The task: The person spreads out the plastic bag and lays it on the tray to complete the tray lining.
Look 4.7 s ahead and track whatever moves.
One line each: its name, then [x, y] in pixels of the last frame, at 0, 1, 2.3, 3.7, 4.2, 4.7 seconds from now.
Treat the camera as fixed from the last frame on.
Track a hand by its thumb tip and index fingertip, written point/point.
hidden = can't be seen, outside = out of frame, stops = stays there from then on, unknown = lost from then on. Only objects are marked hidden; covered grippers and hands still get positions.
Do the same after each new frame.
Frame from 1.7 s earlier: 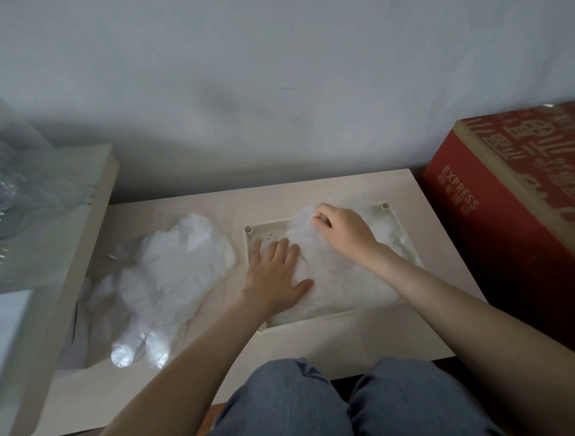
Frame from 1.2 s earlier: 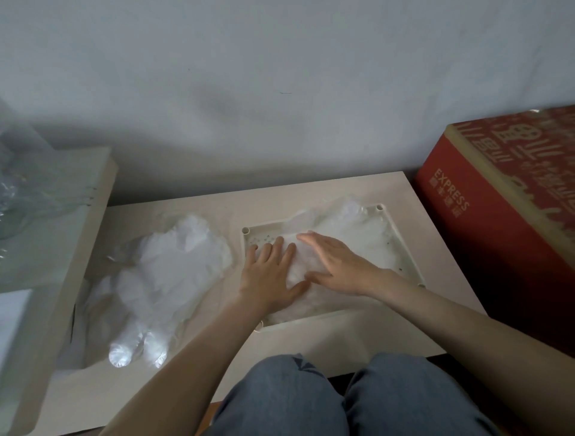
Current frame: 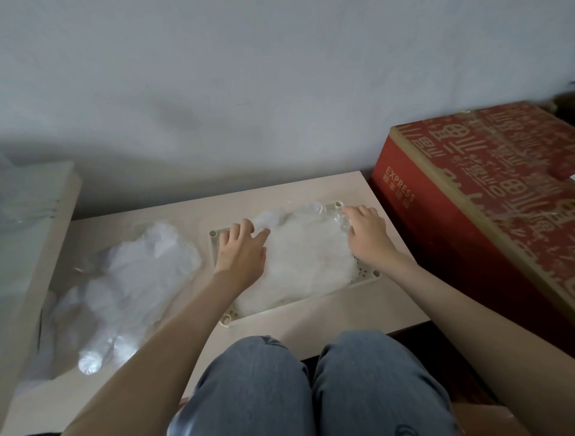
clear disposable plastic glove: [303, 254] [275, 266] [275, 266] hidden hidden hidden
clear disposable plastic glove: hidden hidden [224, 205] [285, 265] [287, 265] [293, 257]
left hand: [254, 264]/[258, 243] [229, 244]/[231, 221] [204, 171]/[216, 166] [263, 243]/[265, 246] [278, 229]/[275, 226] [265, 220]/[258, 224]
right hand: [356, 226]/[342, 208] [294, 237]/[290, 222] [260, 196]/[224, 227] [303, 251]/[305, 243] [291, 249]/[287, 245] [308, 218]/[317, 216]

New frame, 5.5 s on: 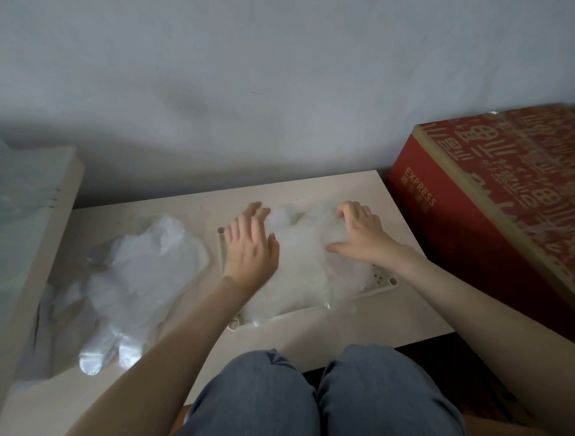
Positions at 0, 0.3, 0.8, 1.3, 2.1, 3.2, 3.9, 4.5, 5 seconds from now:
clear disposable plastic glove: [304, 263] [309, 261] [311, 261] [308, 262] [312, 259] [288, 289] [288, 289] hidden hidden
clear disposable plastic glove: hidden hidden hidden hidden hidden [122, 284] [225, 207] [296, 250] [293, 258]
left hand: [271, 234]/[265, 211] [304, 276]/[295, 241] [297, 278]/[289, 238] [297, 278]/[290, 237] [295, 250]/[288, 233] [141, 238]/[148, 251] [198, 173]/[216, 184] [265, 232]/[269, 238] [241, 245]/[244, 250]
right hand: [327, 245]/[338, 217] [316, 289]/[338, 281] [327, 278]/[346, 277] [314, 251]/[308, 232] [331, 233]/[329, 218] [322, 225]/[320, 203] [253, 206]/[230, 235] [313, 241]/[306, 231] [321, 248]/[320, 236]

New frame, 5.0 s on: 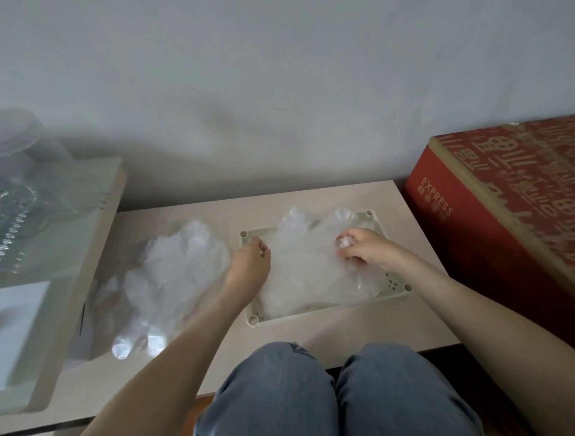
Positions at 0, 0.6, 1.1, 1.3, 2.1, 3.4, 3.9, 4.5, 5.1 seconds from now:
clear disposable plastic glove: [310, 263] [324, 261] [329, 262] [326, 262] [329, 261] [327, 264] [331, 265] [320, 264] [322, 264]
left hand: [262, 248]/[264, 253] [309, 267]/[293, 240] [312, 272]/[303, 237] [311, 270]/[301, 235] [313, 271]/[300, 234] [309, 272]/[299, 239] stops
right hand: [337, 253]/[336, 243] [334, 254]/[339, 251] [346, 221]/[337, 240] [337, 220]/[334, 231] [335, 213]/[346, 213] [343, 255]/[344, 259] [373, 255]/[373, 257] [330, 278]/[331, 276] [339, 279]/[335, 281]

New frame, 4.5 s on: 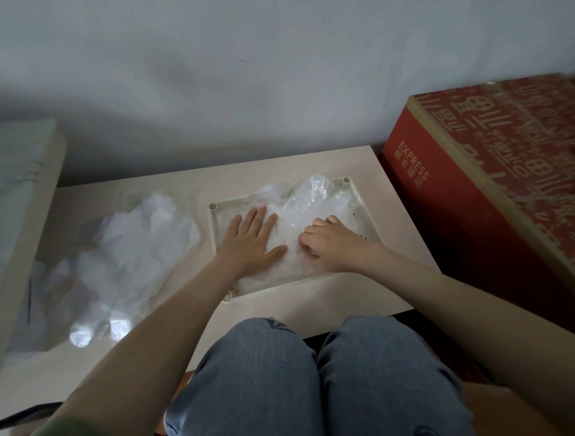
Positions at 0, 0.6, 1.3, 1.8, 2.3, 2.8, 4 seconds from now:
clear disposable plastic glove: hidden hidden hidden hidden [114, 259] [117, 260] [286, 222]
left hand: [283, 243]/[273, 210] [283, 243]/[272, 210] [283, 236]/[277, 210] [193, 239]/[181, 222] [149, 234]/[150, 239] [143, 235]/[145, 241] [240, 205]/[244, 211]
right hand: [306, 248]/[307, 246] [315, 248]/[311, 251] [306, 256]/[293, 229] [285, 239]/[271, 217] [244, 236]/[235, 211] [231, 240]/[223, 217] [304, 203]/[310, 199]

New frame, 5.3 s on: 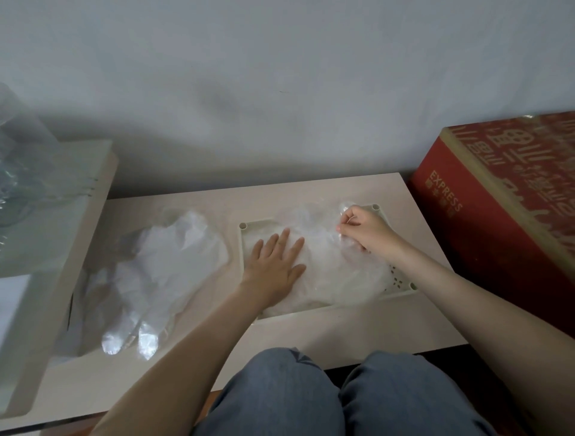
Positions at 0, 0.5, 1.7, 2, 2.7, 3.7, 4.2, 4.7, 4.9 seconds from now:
left hand: [302, 262]/[300, 234] [308, 265]/[304, 233] [298, 256]/[304, 236] [298, 255]/[305, 238] [303, 263]/[306, 237] [302, 255]/[292, 234] [235, 249]/[231, 227] [182, 255]/[186, 256] [194, 239]/[184, 247]
right hand: [339, 226]/[343, 227] [357, 227]/[358, 219] [359, 241]/[359, 246] [366, 250]/[349, 216] [353, 266]/[336, 272] [328, 245]/[330, 217] [327, 242]/[320, 231] [284, 245]/[267, 234] [272, 248]/[259, 235]

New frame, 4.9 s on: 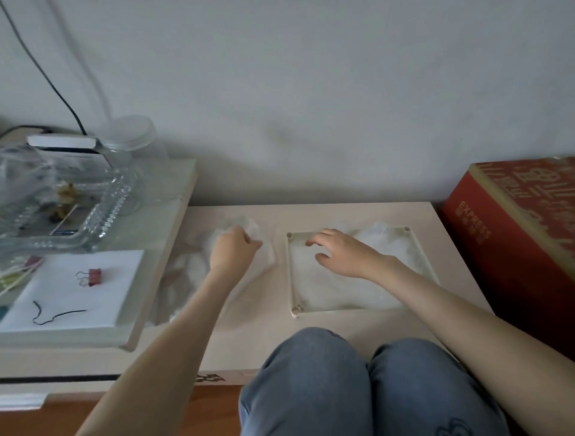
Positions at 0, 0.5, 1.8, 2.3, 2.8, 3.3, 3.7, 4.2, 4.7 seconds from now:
clear disposable plastic glove: [225, 261] [272, 225] [299, 197] [335, 215] [348, 258] [324, 245] [280, 235] [283, 245] [295, 244]
clear disposable plastic glove: hidden hidden [268, 271] [267, 270] [257, 280] [238, 266] [222, 270] stops
left hand: [255, 239]/[247, 245] [291, 206]/[286, 211] [291, 172]/[292, 163] [303, 216]/[312, 217] [292, 266]/[281, 268] [232, 238]/[232, 230] [251, 220]/[277, 233] [259, 239]/[261, 243] [207, 254]/[213, 255]
right hand: [318, 251]/[306, 241] [310, 225]/[302, 241] [327, 185]/[293, 202] [365, 205]/[360, 213] [358, 230]/[351, 237] [323, 208]/[315, 215] [299, 213]/[294, 218] [299, 230]/[298, 232] [326, 224]/[322, 225]

